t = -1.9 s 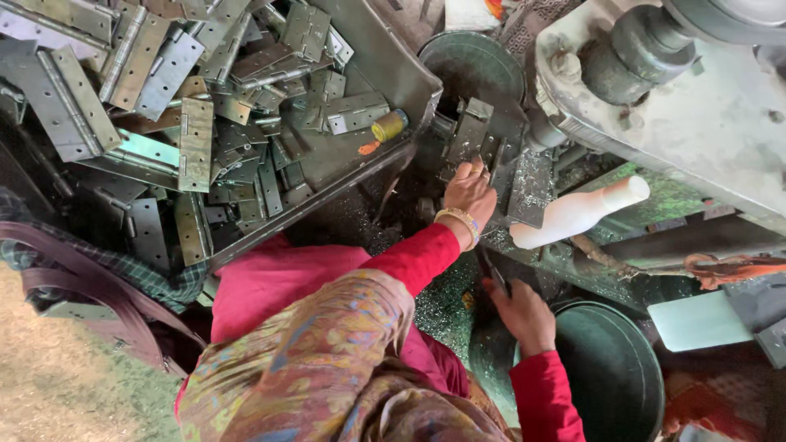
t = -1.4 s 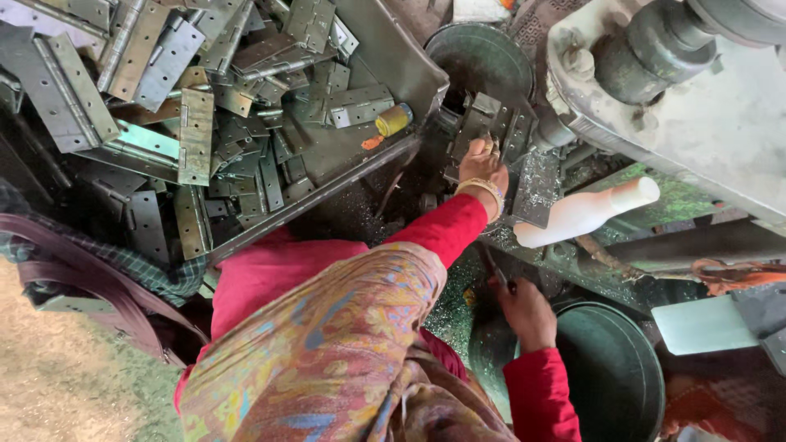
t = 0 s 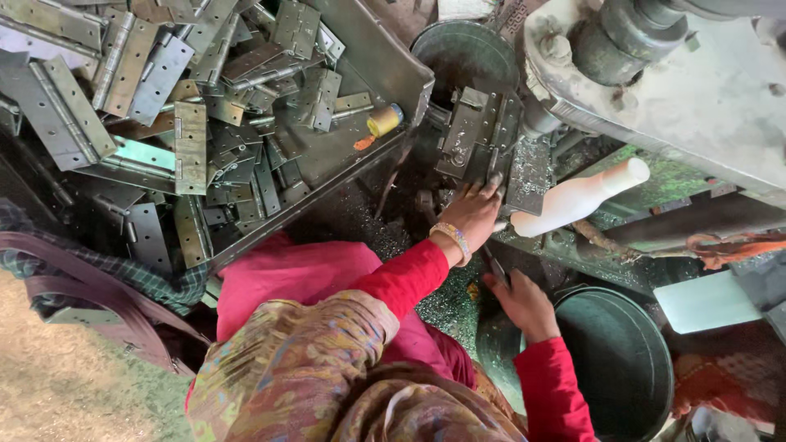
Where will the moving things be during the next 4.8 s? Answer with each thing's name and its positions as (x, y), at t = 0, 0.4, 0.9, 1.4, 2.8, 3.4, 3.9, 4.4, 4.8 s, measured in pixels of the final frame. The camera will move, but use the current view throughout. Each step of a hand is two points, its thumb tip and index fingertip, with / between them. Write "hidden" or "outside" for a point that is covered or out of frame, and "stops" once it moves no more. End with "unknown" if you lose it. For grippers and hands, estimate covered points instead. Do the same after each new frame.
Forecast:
silver steel hinge: (494, 172) (486, 162) (493, 148) (504, 124) hidden hidden hidden hidden hidden
left hand: (490, 211)/(492, 189) (473, 201)/(471, 187) (485, 179)/(482, 164) (485, 163)/(485, 145) (475, 201)/(472, 197) (480, 186)/(479, 183) (481, 182)/(479, 172) (469, 144)/(467, 131) (314, 106)/(301, 100)
right hand: (492, 277)/(511, 284) (480, 292)/(490, 295) (490, 285)/(499, 292) (490, 292)/(500, 296) (484, 292)/(494, 297) (491, 281)/(507, 292) (484, 289)/(495, 294) (486, 289)/(497, 298) (484, 291)/(496, 303)

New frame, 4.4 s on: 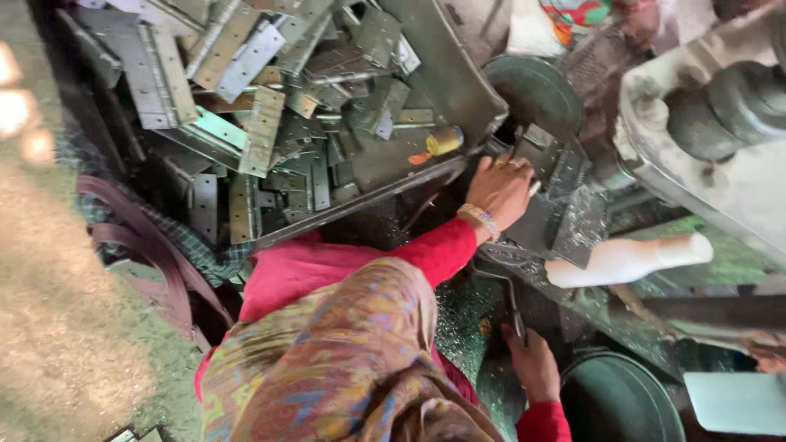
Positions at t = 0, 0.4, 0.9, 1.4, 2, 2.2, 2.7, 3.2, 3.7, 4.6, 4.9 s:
gray steel hinge: (386, 107) (388, 100) (503, 188) (532, 196) (537, 191) (538, 183) (554, 180) (560, 171) hidden hidden hidden
left hand: (520, 181)/(521, 168) (375, 113)/(363, 104) (490, 218)/(500, 202) (511, 236)/(515, 219) (514, 232)/(516, 218) (524, 225)/(521, 208) (522, 222)/(522, 213) (533, 206)/(539, 186) (515, 246)/(517, 221) (518, 233)/(514, 227) (511, 238)/(508, 232)
right hand: (503, 328)/(511, 340) (500, 330)/(508, 344) (495, 330)/(504, 335) (507, 326)/(522, 335) (509, 324)/(519, 335) (506, 326)/(518, 336) (498, 327)/(507, 329) (505, 318)/(520, 330) (516, 318)/(533, 319) (504, 331)/(509, 336) (504, 329)/(500, 335)

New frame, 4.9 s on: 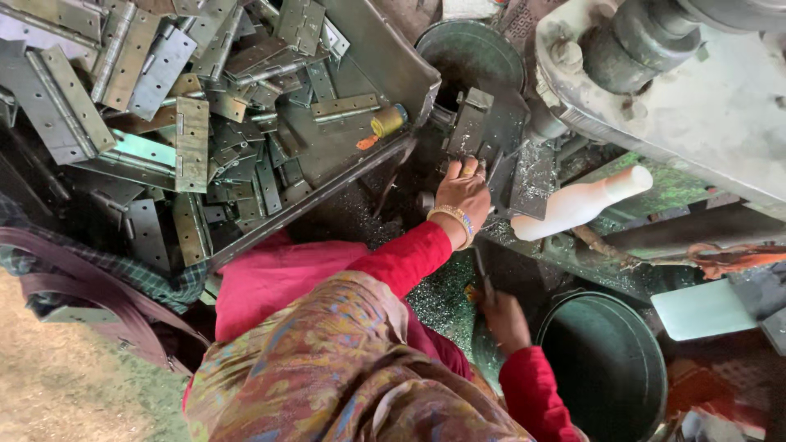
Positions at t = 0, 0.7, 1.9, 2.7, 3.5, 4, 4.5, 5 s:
bent metal lever handle: (483, 270) (494, 261) (484, 277) (492, 257) (493, 260) (480, 277) (504, 273) (488, 252)
brassy steel hinge: (345, 108) (345, 108) (349, 111) (487, 166) (501, 143) (509, 128) hidden hidden
left hand: (474, 203)/(471, 198) (481, 184)/(476, 181) (338, 109)/(337, 96) (480, 209)/(477, 192) (485, 181)/(482, 176) (485, 172)/(484, 161) (493, 217)/(502, 208) (481, 217)/(472, 205)
right hand: (485, 291)/(484, 297) (491, 286)/(503, 296) (483, 297)/(487, 304) (488, 278)/(502, 302) (490, 286)/(502, 297) (478, 299)/(492, 305) (540, 252)/(541, 251) (494, 267)/(503, 280)

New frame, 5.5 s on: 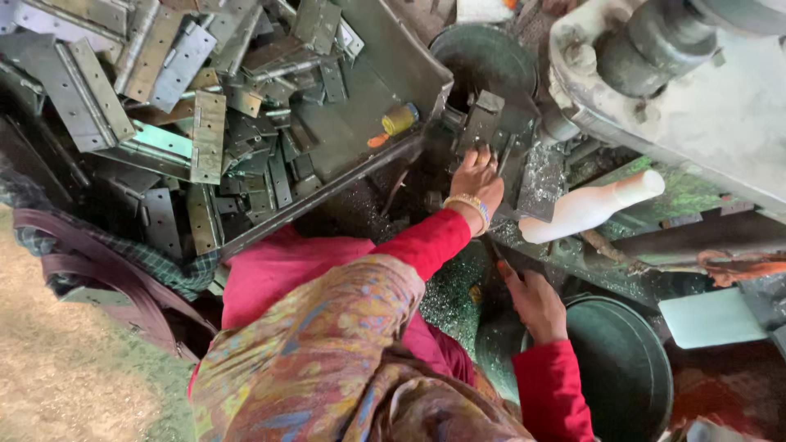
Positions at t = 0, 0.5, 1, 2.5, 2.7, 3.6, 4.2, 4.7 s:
bent metal lever handle: (496, 255) (488, 272) (487, 275) (494, 271) (493, 268) (532, 244) (505, 259) (495, 266)
folded steel hinge: hidden hidden hidden (338, 124) (338, 123) (447, 217) (493, 175) (500, 169)
left hand: (486, 191)/(483, 182) (490, 185)/(489, 170) (492, 181)/(493, 162) (341, 126)/(339, 128) (337, 129)/(333, 128) (445, 204)/(443, 199) (483, 230)/(478, 211) (484, 208)/(480, 193)
right hand: (495, 285)/(505, 294) (495, 281)/(506, 290) (484, 292)/(496, 305) (491, 290)/(501, 294) (489, 287)/(501, 292) (455, 227)/(449, 214) (502, 284)/(517, 277) (489, 289)/(502, 296)

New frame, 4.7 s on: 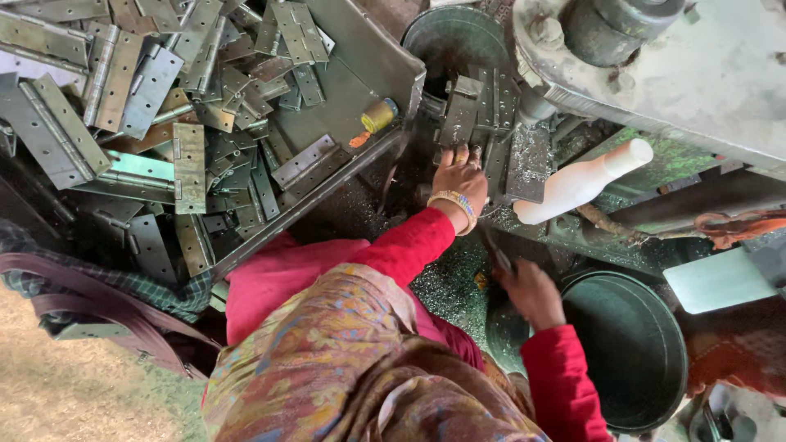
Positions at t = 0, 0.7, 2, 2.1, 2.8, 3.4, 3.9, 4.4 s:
folded steel hinge: (489, 153) (496, 130) hidden hidden hidden hidden hidden hidden
shiny gray steel hinge: (306, 162) (306, 162) (306, 162) (306, 162) (306, 162) (306, 162) (306, 162) (320, 156)
left hand: (476, 194)/(472, 180) (484, 167)/(479, 160) (509, 171)/(506, 173) (502, 175)/(494, 172) (474, 182)/(473, 172) (484, 168)/(483, 158) (490, 154)/(486, 141) (320, 156)/(325, 145)
right hand: (491, 275)/(505, 281) (493, 279)/(506, 287) (519, 240)/(530, 240) (511, 245)/(516, 249) (503, 265)/(509, 282) (503, 260)/(507, 283) (501, 267)/(507, 287) (497, 268)/(501, 289)

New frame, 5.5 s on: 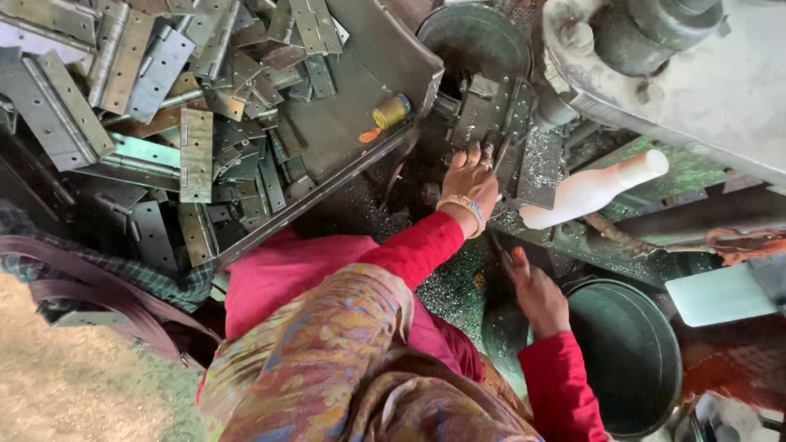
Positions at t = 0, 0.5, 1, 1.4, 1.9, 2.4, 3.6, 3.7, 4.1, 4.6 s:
bent metal lever handle: (502, 252) (505, 251) (499, 237) (501, 240) (487, 261) (486, 257) (493, 257) (502, 252) (507, 260) (494, 255)
shiny gray steel hinge: (495, 160) (511, 138) (515, 108) (515, 108) hidden hidden hidden hidden hidden hidden
tarnished steel hinge: hidden hidden (482, 175) (492, 168) (498, 149) (497, 142) (509, 116) (506, 135) hidden hidden
left hand: (483, 191)/(483, 178) (484, 187)/(479, 184) (480, 196)/(479, 180) (491, 198)/(488, 179) (482, 184)/(475, 169) (483, 179)/(481, 163) (491, 154)/(493, 132) (492, 180)/(486, 150) (519, 170)/(521, 162) (482, 189)/(477, 172)
right hand: (513, 266)/(511, 284) (519, 259)/(518, 282) (525, 238)/(526, 262) (519, 240)/(522, 250) (503, 259)/(498, 276) (509, 262)/(504, 288) (500, 272)/(510, 280) (518, 259)/(536, 259) (524, 248)/(530, 249) (511, 258)/(500, 278)

